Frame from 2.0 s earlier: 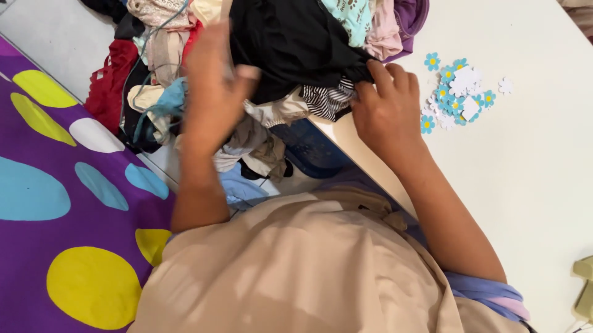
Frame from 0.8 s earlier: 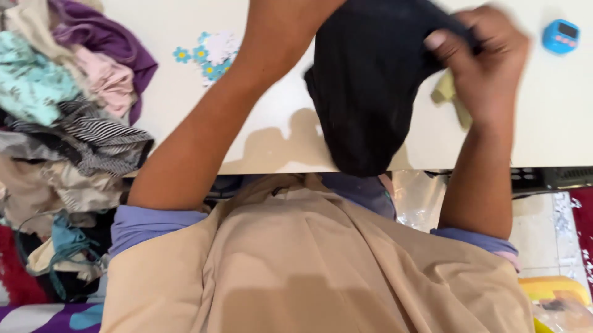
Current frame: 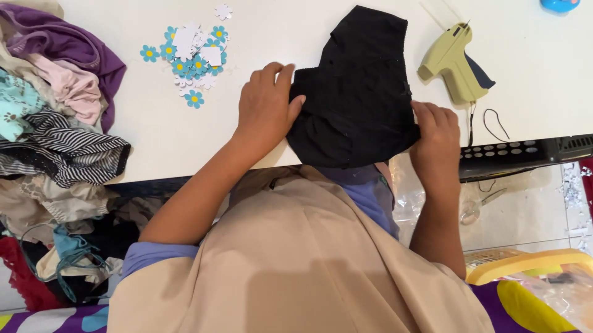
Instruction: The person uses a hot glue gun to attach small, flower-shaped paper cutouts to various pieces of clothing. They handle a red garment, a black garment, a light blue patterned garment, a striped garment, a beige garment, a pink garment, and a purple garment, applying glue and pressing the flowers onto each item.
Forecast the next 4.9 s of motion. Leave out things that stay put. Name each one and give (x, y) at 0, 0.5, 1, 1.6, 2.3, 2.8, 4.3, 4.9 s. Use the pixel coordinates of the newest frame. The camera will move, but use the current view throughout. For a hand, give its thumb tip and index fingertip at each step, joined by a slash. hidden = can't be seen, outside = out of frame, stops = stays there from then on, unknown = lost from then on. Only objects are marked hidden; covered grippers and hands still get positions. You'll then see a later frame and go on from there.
black underwear: (357, 97) (329, 85) (332, 83) (350, 74) (363, 57) (363, 65) (351, 85) (354, 76)
olive green tagging gun: (456, 63) (456, 63) (456, 63) (456, 63) (456, 63) (456, 63) (483, 106) (378, 133)
left hand: (301, 97)/(291, 70) (336, 116)/(333, 91) (314, 99)/(326, 80) (343, 134)/(328, 120) (355, 92)/(357, 85) (316, 97)/(314, 94) (330, 94)/(327, 102) (319, 95)/(321, 93)
right hand: (430, 124)/(413, 102) (357, 138)/(362, 136) (356, 114)/(365, 99) (403, 88)/(407, 92) (386, 95)/(395, 83) (410, 96)/(406, 82) (476, 135)/(459, 87) (392, 153)/(345, 137)

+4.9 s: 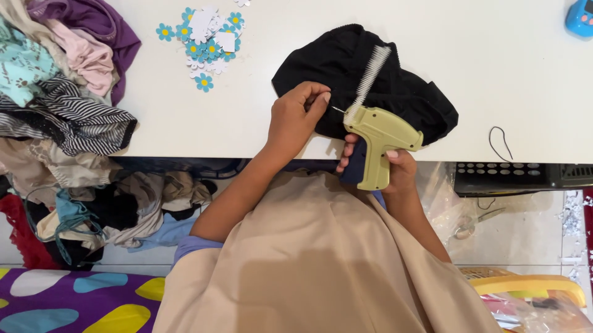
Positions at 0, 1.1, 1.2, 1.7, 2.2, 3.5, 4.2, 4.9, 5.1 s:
black underwear: (361, 79) (344, 80) (341, 78) (329, 76) (325, 76) (344, 70) (353, 74) stops
olive green tagging gun: (380, 139) (372, 133) (373, 132) (369, 113) (367, 112) (367, 118) (362, 123) stops
blue paper flower tag: (204, 82) (204, 82) (204, 82) (204, 82) (211, 86) (300, 85) (320, 90) stops
left hand: (325, 94)/(327, 92) (335, 132)/(336, 100) (324, 131)/(327, 114) (195, 92)/(183, 85) (191, 91)/(195, 89) (287, 95)/(293, 84) (311, 93)/(310, 89) stops
right hand: (389, 160)/(347, 138) (353, 157)/(339, 128) (354, 155)/(339, 124) (351, 133)/(336, 109) (348, 131)/(334, 110) (354, 141)/(333, 114) (346, 145)/(326, 121) stops

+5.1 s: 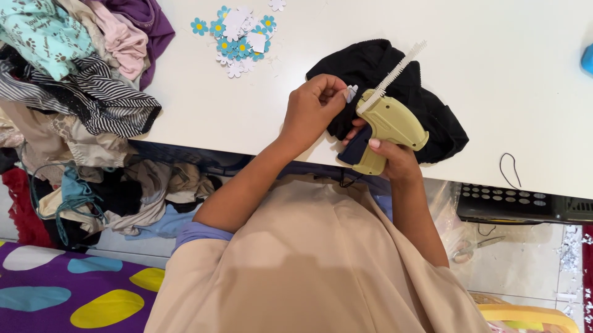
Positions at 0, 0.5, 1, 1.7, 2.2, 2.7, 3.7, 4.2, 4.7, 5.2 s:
black underwear: (385, 79) (389, 81) (388, 84) (377, 94) (363, 85) (366, 51) hidden hidden hidden hidden
light blue patterned underwear: (42, 35) (42, 35) (42, 35) (42, 35) (42, 35) (42, 35) (42, 35) (48, 18) (269, 25) (361, 103)
olive green tagging gun: (387, 129) (388, 133) (383, 140) (493, 107) (477, 99) stops
blue paper flower tag: (351, 93) (359, 91) hidden hidden hidden (338, 42) hidden hidden hidden hidden
left hand: (344, 94)/(345, 92) (354, 114)/(355, 95) (352, 107)/(354, 99) (320, 96)/(322, 90) (318, 101)/(325, 92) (281, 102)/(283, 69) (244, 106)/(256, 107) outside unknown
right hand: (371, 147)/(353, 122) (363, 144)/(354, 125) (359, 148)/(349, 143) (466, 127)/(497, 110) (408, 112)/(430, 69) (410, 8)/outside outside (171, 88)/(161, 81) (256, 52)/outside (434, 102)/(445, 91)

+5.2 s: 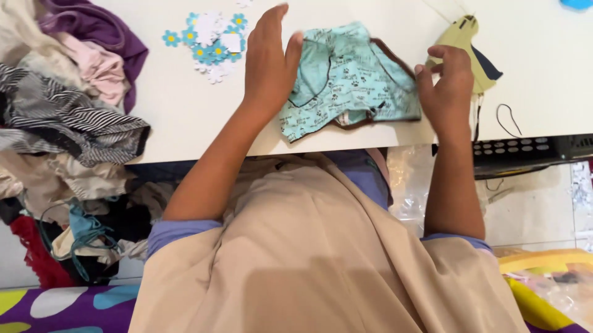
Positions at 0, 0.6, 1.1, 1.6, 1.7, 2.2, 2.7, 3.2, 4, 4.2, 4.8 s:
light blue patterned underwear: (347, 81) (345, 76) (354, 103) (366, 103) (365, 103) (366, 93) (365, 91) (362, 87) (350, 84) (338, 96) (336, 99)
olive green tagging gun: (468, 51) (468, 51) (468, 51) (454, 48) (465, 46) (362, 125) (363, 125) (363, 122) (366, 117) (365, 107) (359, 104)
left hand: (299, 41)/(288, 8) (295, 108)/(289, 107) (314, 98)/(315, 93) (314, 91)/(315, 98) (315, 90)/(316, 97) (311, 90)/(314, 87) (311, 87)/(312, 84) (317, 92)/(308, 80) (320, 116)/(316, 92) (280, 62)/(273, 49) (231, 4)/(239, 2)
right hand: (419, 65)/(428, 52) (393, 106)/(391, 108) (402, 86)/(406, 80) (453, 70)/(477, 59) (459, 70)/(475, 70) (364, 138)/(335, 129) (361, 134)/(334, 124) (355, 134)/(330, 119) (350, 132)/(337, 106) (351, 124)/(330, 106) (348, 118)/(327, 107)

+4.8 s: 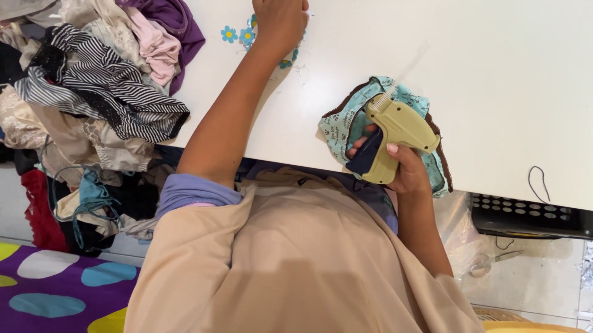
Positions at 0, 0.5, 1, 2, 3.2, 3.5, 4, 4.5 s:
light blue patterned underwear: (375, 125) (367, 120) (366, 120) (370, 119) (420, 112) (420, 112) (423, 111) (426, 115)
olive green tagging gun: (397, 134) (397, 132) (399, 130) (399, 131) (419, 129) (415, 129) (413, 128) (405, 130)
blue paper flower tag: (297, 26) (297, 26) (297, 26) (281, 19) (381, 75) (376, 83) hidden hidden
left hand: (294, 14)/(303, 13) (280, 40)/(277, 35) (280, 19)/outside (269, 20)/(282, 15) (378, 74)/(377, 77) (377, 83)/(375, 87) (385, 94)/(389, 87) (375, 94)/(380, 86)
right hand: (388, 147)/(368, 130) (390, 143)/(370, 129) (391, 144)/(371, 128) (391, 143)/(370, 128) (408, 139)/(392, 121) (403, 141)/(386, 122) (399, 140)/(384, 116) (378, 136)/(373, 119)

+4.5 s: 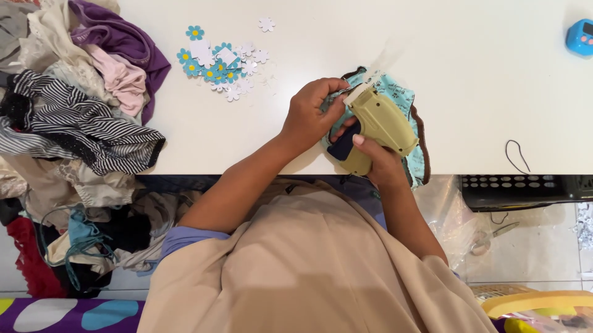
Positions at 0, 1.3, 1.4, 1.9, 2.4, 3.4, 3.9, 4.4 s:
light blue patterned underwear: (385, 116) (359, 125) (358, 124) (337, 157) (300, 96) outside hidden hidden
black and white striped underwear: (82, 125) (82, 125) (82, 125) (82, 125) (82, 125) (74, 110) (334, 110) (428, 98)
olive green tagging gun: (378, 128) (479, 92) (479, 108) stops
left hand: (344, 97)/(347, 88) (323, 81)/(331, 72) (326, 82)/(334, 74) (284, 122)/(284, 118) (277, 125)/(277, 121) (119, 135)/(93, 110) (196, 132)/(200, 125) (341, 103)/(335, 93)
right hand: (353, 137)/(346, 120) (467, 115)/(505, 93) (418, 113)/(446, 93) (378, 124)/(363, 116) outside (147, 111)/(139, 105) (380, 46)/(380, 48) (526, 63)/(537, 61)

